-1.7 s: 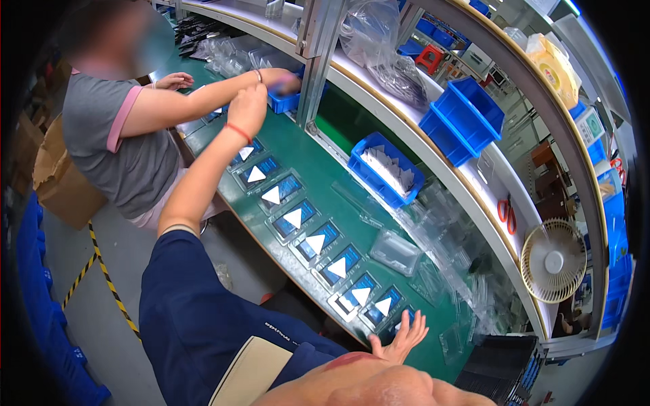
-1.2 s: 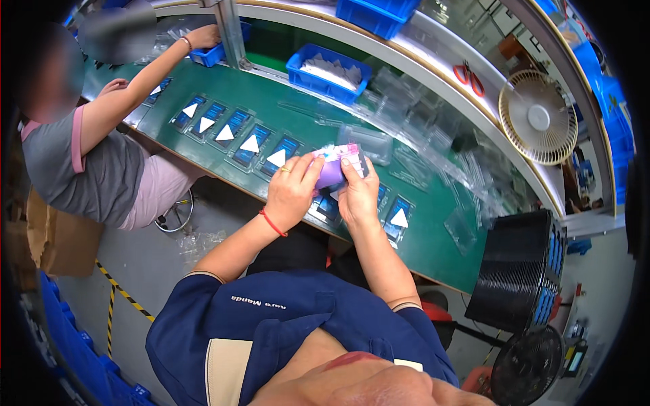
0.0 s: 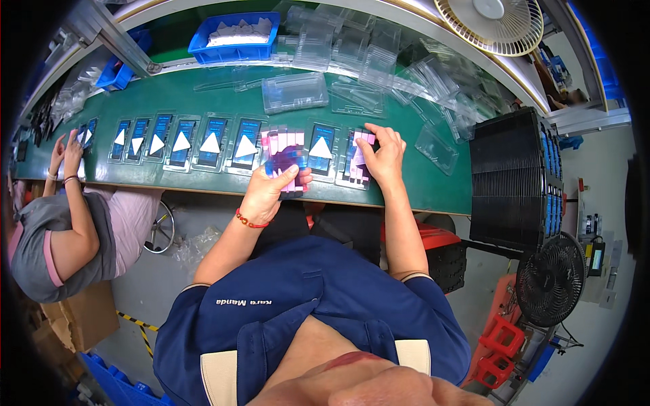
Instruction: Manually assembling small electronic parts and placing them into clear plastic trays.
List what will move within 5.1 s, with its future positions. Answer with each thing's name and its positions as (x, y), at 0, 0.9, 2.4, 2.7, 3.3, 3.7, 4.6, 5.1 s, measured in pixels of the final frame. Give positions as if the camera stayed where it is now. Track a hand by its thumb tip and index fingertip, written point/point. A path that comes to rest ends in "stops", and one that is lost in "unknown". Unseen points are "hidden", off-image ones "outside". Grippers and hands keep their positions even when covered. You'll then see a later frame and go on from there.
stack of pink adhesive strips: (285, 160) (257, 160) (226, 172) (243, 171) (209, 172) (173, 184) (157, 192) (141, 194)
left hand: (296, 167)/(299, 157) (263, 165)/(270, 152) (239, 181)/(235, 165) (256, 186)/(250, 165) (230, 184)/(220, 167) (187, 183)/(184, 174) (167, 189)/(160, 180) (148, 195)/(152, 192)
right hand: (358, 142)/(367, 126) (327, 138)/(340, 113) (282, 146)/(286, 123) (249, 164)/(251, 133) (217, 172)/(216, 135) (220, 128)/(221, 108) (179, 133)/(178, 112) (168, 121)/(170, 108)

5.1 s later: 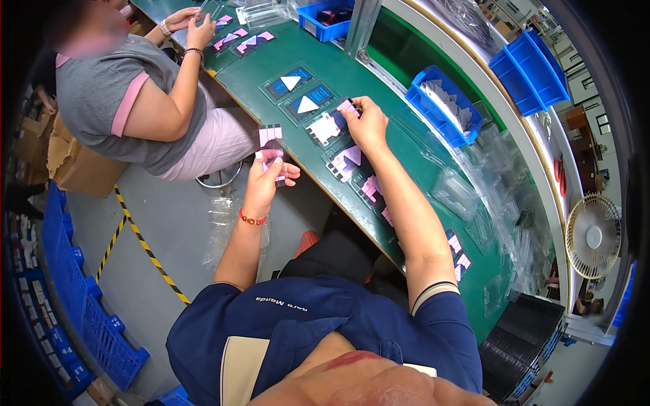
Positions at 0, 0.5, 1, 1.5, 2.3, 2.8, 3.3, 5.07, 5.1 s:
stack of pink adhesive strips: (271, 147) (286, 146) hidden hidden hidden hidden hidden hidden hidden
pink adhesive strip: hidden hidden hidden hidden hidden (301, 23) (293, 79) (286, 83) (286, 83)
left hand: (279, 156)/(282, 155) (291, 144)/(290, 135) (271, 90)/(268, 81) (326, 18)/(325, 13) (328, 13)/(323, 13) (281, 31)/(282, 26) (287, 91)/(281, 86) (383, 278)/(390, 272) (386, 280)/(395, 273)
right hand: (343, 112)/(353, 103) (307, 126)/(311, 116) (321, 88)/(338, 68) (454, 237)/(459, 233) (451, 270)/(455, 267) (446, 269)/(449, 265) (440, 269)/(444, 264) (416, 285)/(437, 254) (417, 284)/(437, 254)

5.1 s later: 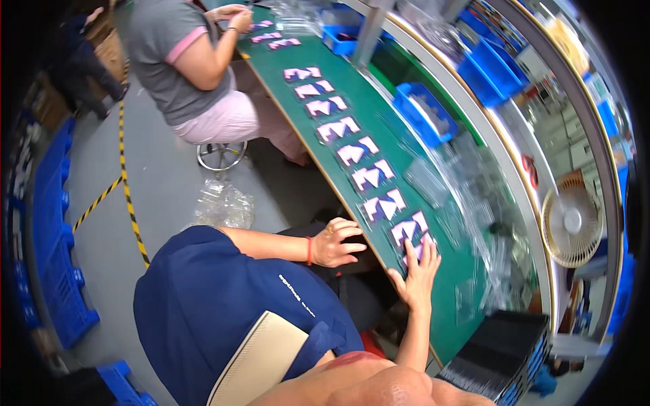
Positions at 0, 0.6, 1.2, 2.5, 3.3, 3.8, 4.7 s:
clear tray with battery: (419, 251) (422, 256) (417, 240) (400, 212) stops
clear tray with battery: (408, 229) (408, 229) (403, 216) (390, 189) (387, 182) stops
clear tray with battery: (383, 207) (384, 203) (372, 186) (364, 165) (363, 157) stops
clear tray with battery: (372, 177) (372, 177) (354, 161) (350, 138) (351, 132) stops
clear tray with battery: (356, 152) (356, 152) (341, 137) (336, 117) (330, 111) stops
clear tray with battery: (336, 130) (336, 130) (319, 115) (317, 100) (311, 94) stops
clear tray with battery: (325, 107) (325, 107) (317, 95) (305, 81) (301, 76) stops
clear tray with battery: (313, 89) (313, 89) (308, 79) (294, 68) (289, 64) stops
clear tray with battery: (301, 74) (301, 74) (297, 64) (284, 55) stops
pink adhesive strip: (301, 74) (301, 74) (298, 64) (284, 55) stops
left hand: (355, 259)/(363, 247) (392, 238)/(404, 207) (383, 229)/(397, 203) (373, 218)/(378, 203) (362, 264)/(375, 251) (354, 285)/(369, 284) (354, 256)/(360, 250)
right hand: (386, 272)/(409, 241) (392, 271)/(427, 241) (382, 243)/(422, 225) (376, 213)/(413, 196) (415, 231)/(438, 227) (422, 251)/(454, 258) (461, 274)/(479, 280)

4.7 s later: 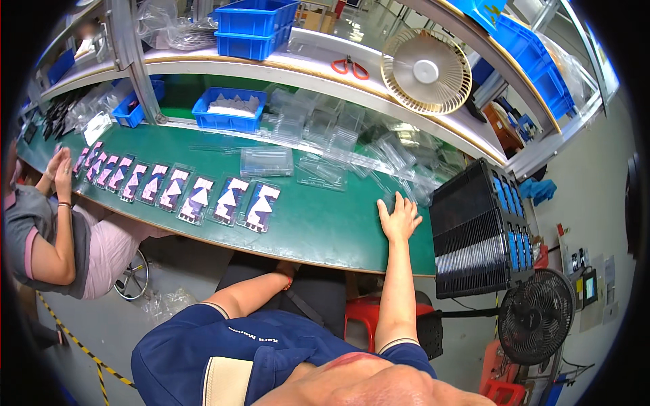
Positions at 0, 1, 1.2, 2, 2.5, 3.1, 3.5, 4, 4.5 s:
empty blue plastic bin: (255, 17) (255, 17) (255, 17) (316, 2) (340, 23) (333, 25) (334, 25) (331, 22) (265, 14)
left hand: (294, 261)/(293, 252) (304, 291)/(302, 288) (291, 296)/(294, 289) (240, 23)/(238, 18) (279, 44)/(269, 41) (275, 37)/(263, 34) (231, 123)/(230, 112) (275, 240)/(272, 228) (268, 229)/(268, 218)
right hand: (377, 203)/(398, 192) (385, 200)/(408, 186) (356, 151)/(370, 129) (321, 23)/(335, 23) (340, 46)/(353, 50) (337, 48)/(350, 52) (339, 48)/(351, 50) (337, 45)/(351, 46) (275, 29)/(294, 21)

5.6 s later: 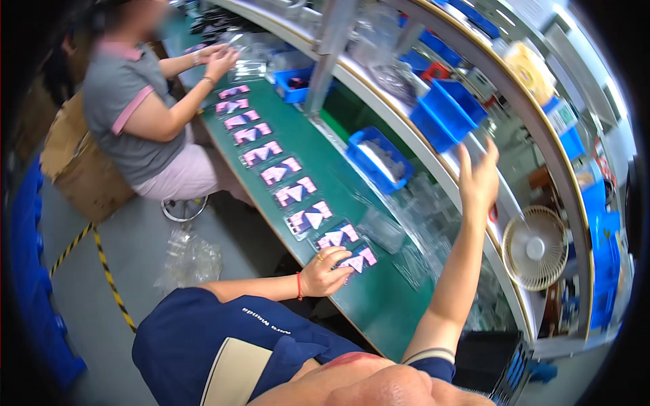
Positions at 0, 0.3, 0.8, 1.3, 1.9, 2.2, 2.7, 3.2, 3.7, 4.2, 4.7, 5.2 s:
clear tray with battery: (357, 263) (357, 263) (357, 263) (357, 263) (357, 263) (357, 263) (357, 263) (357, 263) (359, 256) (348, 246) (319, 209) (324, 214)
clear tray with battery: (336, 240) (336, 240) (336, 240) (336, 240) (336, 240) (336, 240) (336, 240) (336, 240) (334, 238) (322, 228) (298, 192) (302, 195)
clear tray with battery: (309, 218) (309, 218) (309, 218) (309, 218) (309, 218) (309, 218) (309, 218) (309, 218) (309, 218) (300, 208) (277, 177) (276, 177)
clear tray with battery: (295, 192) (295, 192) (295, 192) (295, 192) (295, 192) (295, 192) (295, 192) (295, 192) (295, 192) (288, 184) (265, 158) (265, 157)
clear tray with battery: (280, 171) (280, 171) (280, 171) (280, 171) (280, 171) (280, 171) (280, 171) (280, 171) (280, 171) (275, 166) (253, 142) (253, 142)
clear tray with battery: (261, 153) (261, 153) (261, 153) (261, 153) (261, 153) (261, 153) (261, 153) (261, 153) (261, 153) (258, 149) (237, 129) (239, 129)
clear tray with battery: (252, 133) (252, 133) (252, 133) (252, 133) (252, 133) (252, 133) (252, 133) (252, 133) (252, 133) (249, 131) (231, 112) (233, 113)
left hand: (345, 275)/(351, 269) (346, 275)/(353, 268) (348, 266)/(352, 260) (351, 266)/(354, 259) (356, 279)/(358, 272) (358, 284)/(359, 276) (353, 285)/(355, 277) (347, 277)/(346, 265) (354, 278)/(362, 258) (341, 262)/(350, 245) (313, 219)/(321, 204) (341, 243)/(349, 227)
right hand: (462, 149)/(488, 142) (414, 252)/(433, 245) (408, 258)/(415, 256) (412, 259)/(413, 260) (424, 270)/(424, 272) (421, 272)/(422, 276) (417, 272)/(418, 274) (409, 267)/(409, 269) (405, 274)/(404, 277) (402, 274)/(402, 278) (420, 321)/(421, 324) (420, 333)/(422, 334)

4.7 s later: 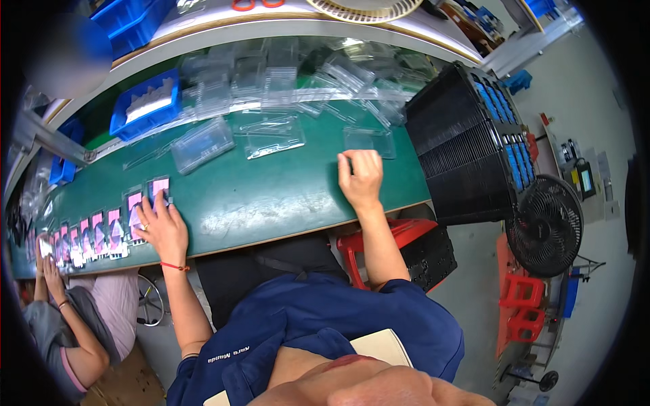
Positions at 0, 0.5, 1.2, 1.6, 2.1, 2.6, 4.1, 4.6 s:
empty clear plastic tray: (369, 142) (347, 150) (332, 167) (383, 159) (376, 164) stops
empty clear plastic tray: (274, 137) (274, 137) (274, 137) (274, 137) (281, 175) (284, 174) (277, 170) (287, 176)
empty clear plastic tray: hidden hidden hidden (201, 147) (201, 147) (206, 146) (241, 190) (241, 190)
left hand: (169, 207)/(158, 191) (191, 199)/(178, 183) (320, 177)/(323, 181) (312, 175)/(309, 170) (264, 182)/(260, 177) (204, 169)/(188, 133) (217, 188)/(213, 189) (148, 155)/(150, 152)
right hand: (342, 156)/(346, 157) (353, 169)/(356, 166) (325, 188)/(347, 146) (367, 175)/(386, 149) (286, 187)/(281, 163) (290, 189)/(297, 160) (266, 195)/(279, 155) (248, 221)/(248, 199)

